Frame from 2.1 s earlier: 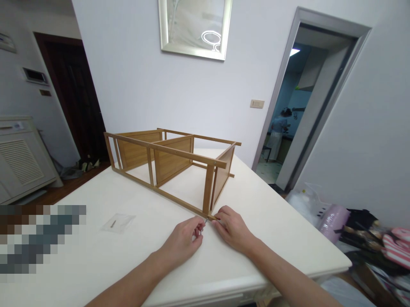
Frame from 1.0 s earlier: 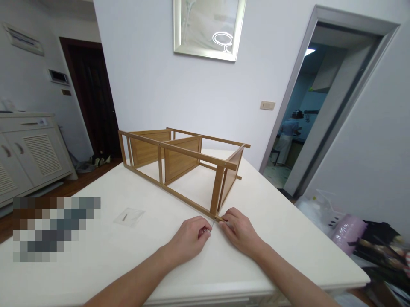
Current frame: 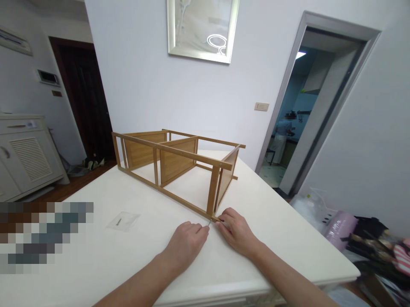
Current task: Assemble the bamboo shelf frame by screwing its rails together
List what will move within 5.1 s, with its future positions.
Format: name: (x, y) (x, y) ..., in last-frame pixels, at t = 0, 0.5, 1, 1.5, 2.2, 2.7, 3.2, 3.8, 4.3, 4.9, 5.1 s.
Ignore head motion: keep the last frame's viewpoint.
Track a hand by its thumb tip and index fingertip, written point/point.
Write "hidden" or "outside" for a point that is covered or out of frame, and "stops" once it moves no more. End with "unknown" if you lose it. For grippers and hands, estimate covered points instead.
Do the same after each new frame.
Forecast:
small metal hex key: (209, 224) (208, 225) (208, 226) (207, 228) (207, 227) (207, 228) (205, 229) (207, 227) (212, 228) (231, 201) (234, 199)
left hand: (203, 230)/(206, 234) (207, 229)/(209, 237) (205, 235)/(208, 232) (205, 235)/(203, 234) (201, 232)/(203, 240) (203, 232)/(201, 241) (201, 233)/(201, 240) (202, 226)/(201, 238) (208, 227)/(209, 238) (223, 203)/(221, 197) (223, 205)/(223, 205)
right hand: (219, 221)/(218, 224) (219, 221)/(218, 224) (219, 221)/(219, 225) (219, 221)/(218, 224) (219, 221)/(218, 225) (218, 223)/(218, 227) (218, 224)/(217, 227) (218, 227)/(218, 230) (216, 229)/(212, 227) (233, 208)/(228, 205) (237, 206)/(232, 204)

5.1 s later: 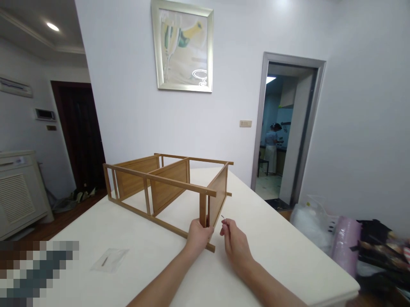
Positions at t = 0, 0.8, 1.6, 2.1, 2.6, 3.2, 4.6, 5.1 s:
bamboo shelf frame: (170, 188) (192, 186) (188, 188) (191, 185) (196, 185) (200, 188) stops
small metal hex key: (223, 219) (231, 217) hidden hidden (215, 236) (193, 250) (193, 269) (193, 262)
left hand: (214, 227)/(213, 227) (198, 246)/(196, 244) (156, 219)/(162, 215) (150, 210)/(150, 210) (146, 209)/(144, 205) (155, 211)/(152, 206) (182, 268)/(184, 270) (183, 259)/(185, 249)
right hand: (226, 226)/(222, 225) (233, 221)/(229, 223) (245, 204)/(247, 211) (237, 211)/(240, 218) (215, 236)/(222, 241) (190, 250)/(195, 257) (198, 271)/(200, 277) (199, 266)/(202, 273)

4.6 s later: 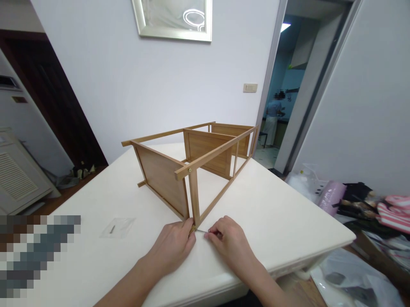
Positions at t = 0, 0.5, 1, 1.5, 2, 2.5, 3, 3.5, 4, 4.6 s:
left hand: (191, 231)/(193, 232) (192, 223)/(192, 215) (192, 218)/(180, 223) (188, 219)/(190, 218) (189, 217)/(190, 219) (190, 219)/(191, 219) (190, 220)/(190, 220) (190, 219)/(191, 220) (189, 217)/(189, 218) (188, 216)/(189, 217)
right hand: (207, 233)/(210, 237) (209, 229)/(212, 235) (208, 228)/(212, 235) (208, 225)/(211, 233) (209, 224)/(211, 232) (209, 223)/(211, 233) (204, 228)/(208, 236) (206, 228)/(204, 229) (211, 230)/(201, 225) (212, 230)/(203, 226)

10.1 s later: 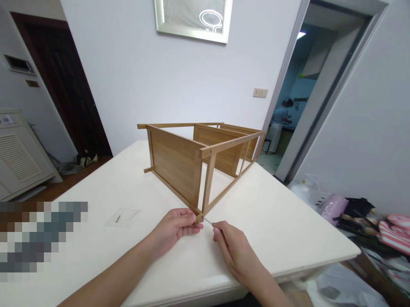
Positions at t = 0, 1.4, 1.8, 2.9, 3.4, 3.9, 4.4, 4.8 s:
right hand: (217, 230)/(212, 233) (220, 226)/(218, 227) (220, 230)/(216, 220) (219, 223)/(220, 241) (218, 228)/(216, 232) (219, 236)/(210, 228) (220, 233)/(214, 231) (223, 223)/(225, 239)

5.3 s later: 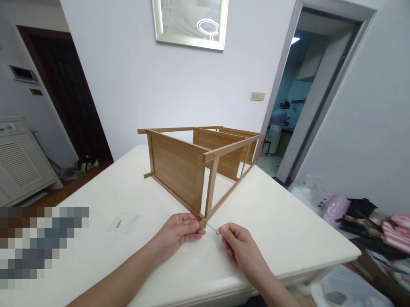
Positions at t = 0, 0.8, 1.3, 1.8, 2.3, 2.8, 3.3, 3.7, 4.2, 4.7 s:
left hand: (201, 223)/(201, 223) (199, 212)/(200, 222) (199, 213)/(202, 225) (200, 215)/(202, 225) (200, 216)/(203, 225) (203, 220)/(201, 227) stops
right hand: (220, 224)/(218, 235) (223, 237)/(219, 233) (222, 238)/(219, 230) (221, 238)/(218, 232) (221, 237)/(222, 248) (216, 228)/(217, 244) (217, 230)/(219, 235) (217, 234)/(217, 240) (224, 246)/(215, 235) (222, 247)/(216, 238)

